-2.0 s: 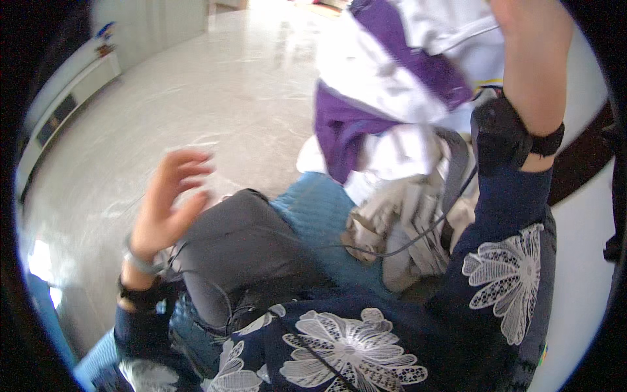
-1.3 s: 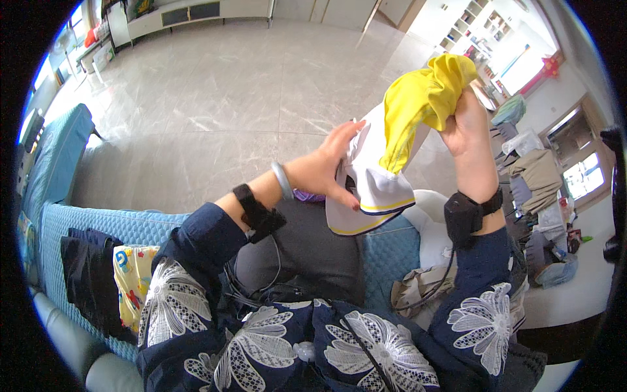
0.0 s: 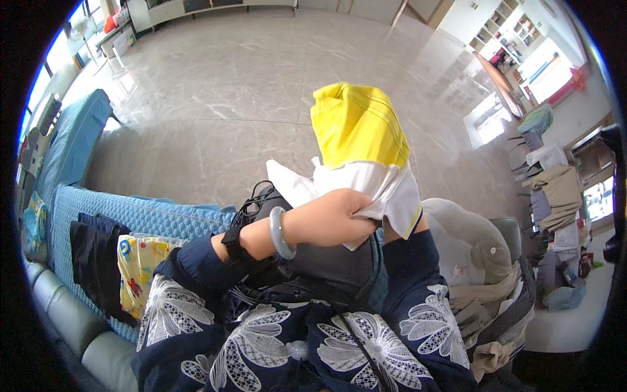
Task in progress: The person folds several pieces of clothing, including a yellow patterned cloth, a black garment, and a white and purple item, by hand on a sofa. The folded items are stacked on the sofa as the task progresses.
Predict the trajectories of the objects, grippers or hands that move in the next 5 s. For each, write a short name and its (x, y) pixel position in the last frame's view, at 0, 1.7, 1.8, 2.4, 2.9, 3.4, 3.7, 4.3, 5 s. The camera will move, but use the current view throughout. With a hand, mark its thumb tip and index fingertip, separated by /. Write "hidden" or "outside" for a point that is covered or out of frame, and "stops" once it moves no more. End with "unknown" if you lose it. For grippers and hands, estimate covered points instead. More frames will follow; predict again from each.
white shirt with purple and yellow sleeves: (361, 167) (337, 190) (337, 192) (354, 170) (344, 162) (376, 137) (347, 175) (319, 216) (314, 219)
left hand: (371, 228)/(368, 228) (428, 233)/(417, 235) (437, 247)/(424, 250) (315, 103)/(310, 102) (290, 108)/(269, 99) (321, 211)/(336, 198) (265, 183)/(256, 156) (192, 259)/(158, 235) (175, 258)/(157, 238)
right hand: (348, 145)/(354, 126) (334, 178)/(331, 164) (335, 177)/(333, 163) (331, 186)/(330, 157) (415, 98)/(409, 91) (508, 57)/(499, 52) (497, 129)/(491, 129) (351, 193)/(357, 189) (353, 195)/(359, 189)

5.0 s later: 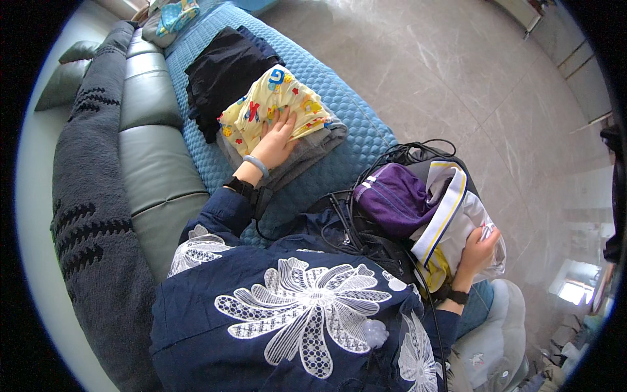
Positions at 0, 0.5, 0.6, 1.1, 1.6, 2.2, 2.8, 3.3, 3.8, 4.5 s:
white shirt with purple and yellow sleeves: (439, 216) (438, 214) (438, 214) (439, 214) (433, 218) (431, 241) (434, 234) (433, 220) (477, 226) (523, 212)
yellow patterned cloth: (272, 116) (286, 119) (305, 143) (325, 176) (331, 166) (310, 191) (316, 189) (362, 208) stops
left hand: (296, 142)/(294, 113) (273, 112)/(279, 110) (290, 137)/(296, 137) (335, 198)/(346, 185) (329, 179)/(331, 176) (305, 208)/(322, 191) (334, 216)/(335, 174) (400, 178)/(421, 159) (503, 199)/(504, 190) (535, 163)/(546, 159)
right hand: (484, 228)/(491, 228) (482, 228)/(491, 227) (483, 229)/(491, 228) (481, 229)/(491, 227) (484, 224)/(491, 224) (476, 239)/(483, 236) (486, 236)/(492, 235) (511, 236)/(511, 237) (510, 248)/(528, 238) (550, 233)/(540, 216)

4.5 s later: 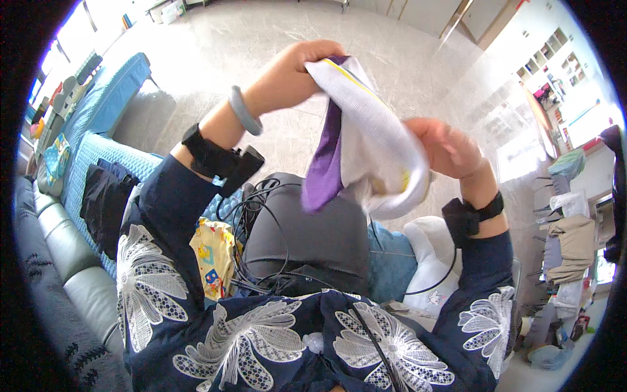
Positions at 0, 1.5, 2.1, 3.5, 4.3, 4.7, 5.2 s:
white shirt with purple and yellow sleeves: (364, 142) (337, 166) (334, 146) (326, 241) (329, 230) (342, 105) (309, 233)
left hand: (337, 85)/(348, 69) (326, 115)/(326, 106) (337, 50)/(339, 29) (275, 176)/(271, 178) (301, 192)/(300, 192) (201, 58)/(217, 51) (234, 259)/(234, 254)
right hand: (418, 130)/(390, 127) (332, 172)/(318, 157) (392, 147)/(400, 121) (394, 221)/(397, 229) (396, 211)/(389, 205) (517, 138)/(520, 114) (387, 281)/(387, 275)

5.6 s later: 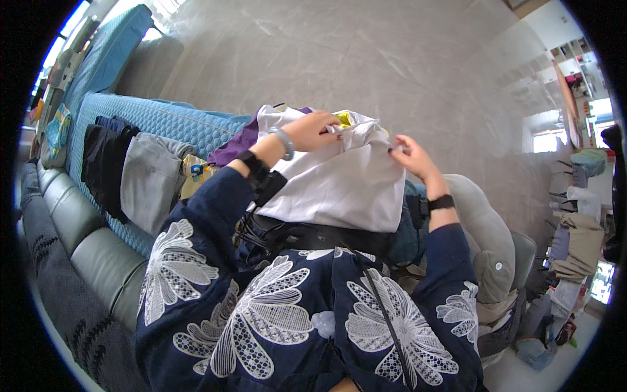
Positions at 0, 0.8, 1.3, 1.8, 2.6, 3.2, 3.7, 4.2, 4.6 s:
white shirt with purple and yellow sleeves: (328, 176) (345, 177) (356, 160) (334, 81) outside outside (370, 20) (367, 16) (315, 183)
left hand: (335, 138)/(340, 124) (367, 220)/(381, 216) (234, 122)/(236, 110) (134, 20)/(140, 1) (205, 41)/(208, 25) outside outside (232, 120)/(244, 111) (162, 157)/(160, 161)
right hand: (391, 150)/(394, 142) (440, 239)/(441, 234) (490, 205)/(498, 193) (517, 129)/(525, 115) (579, 94)/(581, 79) (537, 16)/(537, 20) (545, 17)/(545, 22) (459, 167)/(460, 162) (481, 181)/(482, 185)

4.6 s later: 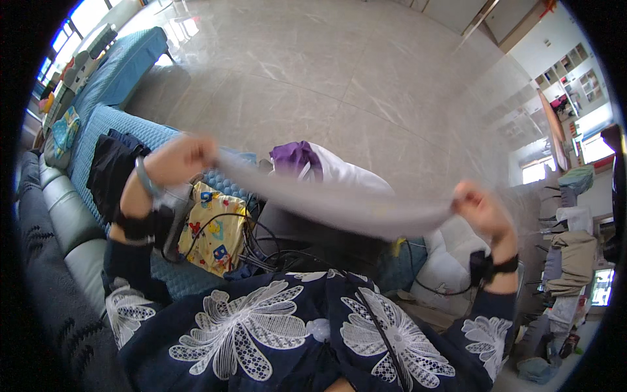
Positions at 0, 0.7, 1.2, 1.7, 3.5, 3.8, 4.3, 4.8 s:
white shirt with purple and yellow sleeves: (333, 196) (356, 159) (339, 198) (335, 194) (378, 84) (381, 83) (369, 84) (376, 89)
left hand: (207, 163)/(206, 165) (152, 139)/(154, 135) (231, 153)/(236, 130) (263, 178)/(268, 179) (254, 11)/(256, 12) (258, 11)/(261, 8) (268, 17)/(269, 18) (265, 16)/(269, 15)
right hand: (455, 201)/(456, 205) (529, 232)/(526, 240) (458, 206)/(457, 201) (405, 216)/(395, 216) (515, 103)/(510, 104) (515, 99)/(514, 97) (506, 102)/(502, 98) (508, 108)/(508, 92)

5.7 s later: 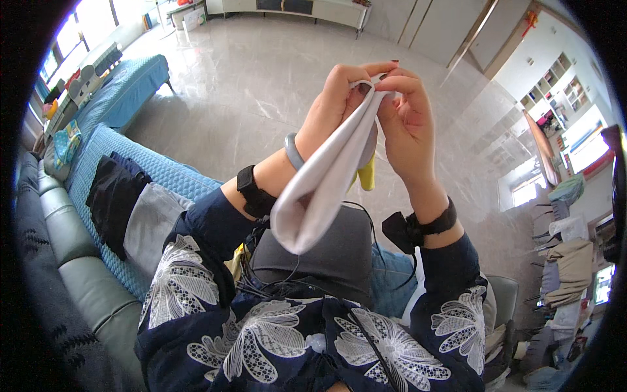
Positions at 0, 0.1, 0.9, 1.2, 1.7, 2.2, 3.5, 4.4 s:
white shirt with purple and yellow sleeves: (328, 171) (349, 177) (298, 161) (321, 193) (319, 143) (334, 136) (325, 245) (326, 246)
left hand: (365, 88)/(373, 80) (361, 92)/(370, 84) (290, 103)/(290, 97) (264, 135)/(275, 119) (278, 181)/(283, 181) (292, 97)/(293, 92) (289, 222)/(280, 223) (315, 237)/(309, 228)
right hand: (380, 96)/(379, 84) (382, 94)/(381, 82) (346, 203)/(360, 192) (371, 135)/(372, 135) (366, 207)/(359, 205) (390, 118)/(394, 117) (310, 226)/(311, 227) (341, 217)/(325, 215)

